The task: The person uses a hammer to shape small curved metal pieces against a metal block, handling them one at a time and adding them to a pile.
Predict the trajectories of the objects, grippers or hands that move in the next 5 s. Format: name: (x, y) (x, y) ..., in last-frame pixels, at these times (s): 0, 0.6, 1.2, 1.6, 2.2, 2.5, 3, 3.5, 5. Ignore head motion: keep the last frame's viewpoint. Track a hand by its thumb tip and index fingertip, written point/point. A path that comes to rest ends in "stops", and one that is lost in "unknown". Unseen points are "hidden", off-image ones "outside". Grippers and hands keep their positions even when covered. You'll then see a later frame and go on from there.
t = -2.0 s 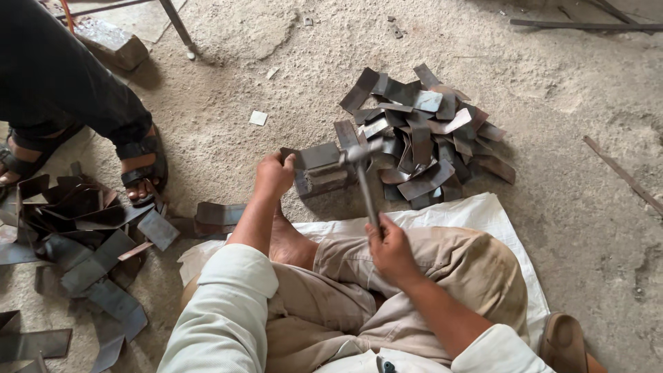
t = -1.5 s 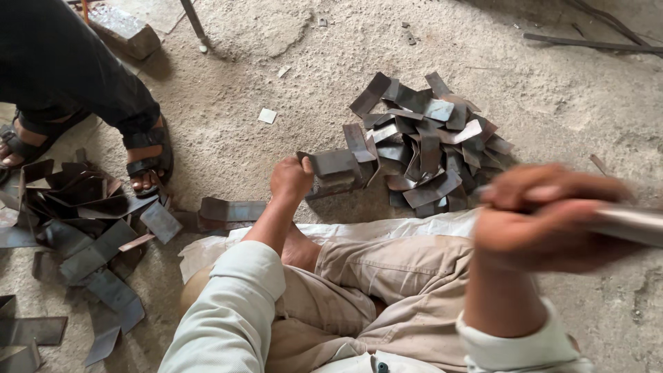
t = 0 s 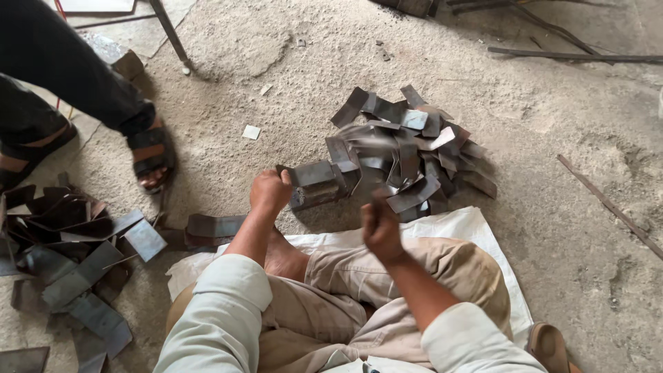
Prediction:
metal-handled hammer: (369, 168) (367, 173) (356, 235) (326, 239) (332, 243) (333, 245) (342, 242) (475, 151) (457, 105)
bent blue-gray metal strip: (218, 226) (218, 226) (218, 226) (218, 226) (221, 234) (222, 233) (277, 158) (298, 170) (299, 174)
left hand: (285, 171)/(279, 179) (283, 174)/(273, 182) (268, 171)/(267, 184) (324, 191)/(322, 185) (220, 207)/(210, 205) (199, 227)/(184, 221) (245, 160)/(242, 163) (280, 167)/(279, 179) (278, 171)/(271, 183)
right hand: (365, 206)/(365, 198) (367, 206)/(374, 187) (351, 250)/(355, 258) (333, 260)/(337, 270) (328, 240)/(330, 246) (328, 241)/(330, 248) (336, 240)/(338, 248) (454, 186)/(442, 162) (402, 167)/(400, 142)

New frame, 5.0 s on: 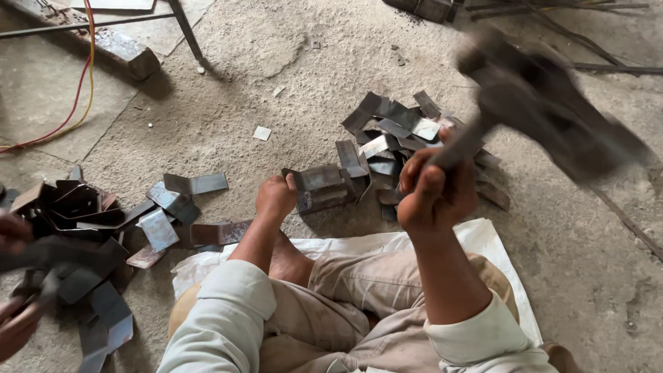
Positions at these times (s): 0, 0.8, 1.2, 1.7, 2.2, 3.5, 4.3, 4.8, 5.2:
metal-handled hammer: (489, 119) (379, 165) (378, 190) (341, 247) (352, 253) (350, 255) (364, 211) (535, 218) (403, 149)
bent blue-gray metal strip: (313, 178) (316, 177) (305, 181) (350, 205) hidden hidden hidden hidden hidden
left hand: (290, 173)/(282, 184) (288, 173)/(280, 183) (275, 173)/(277, 187) (318, 184)/(314, 198) (245, 177)/(240, 174) (202, 226)/(190, 218) (298, 172)/(288, 182) (293, 175)/(288, 183) (292, 174)/(286, 180)
right hand: (427, 180)/(424, 153) (374, 185)/(376, 181) (377, 216)/(376, 219) (338, 257)/(343, 264) (345, 254)/(348, 260) (341, 256)/(350, 262) (363, 240)/(364, 244) (419, 209)/(435, 191) (380, 183)/(387, 176)

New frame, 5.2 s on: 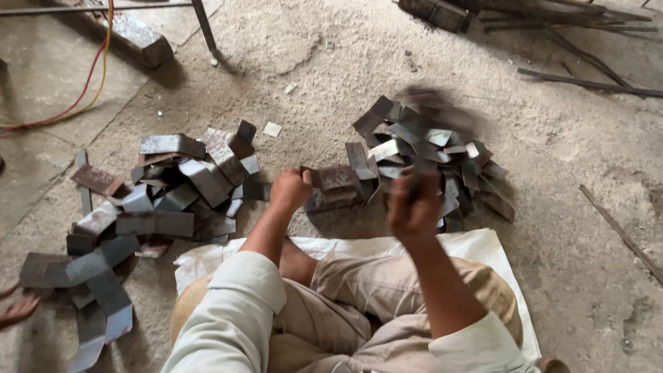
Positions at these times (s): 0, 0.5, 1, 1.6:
metal-handled hammer: (425, 150) (363, 179) (379, 187) (366, 182)
right hand: (400, 182)/(407, 176) (366, 205)/(372, 192) (373, 201)/(376, 205) (370, 213)/(374, 207)

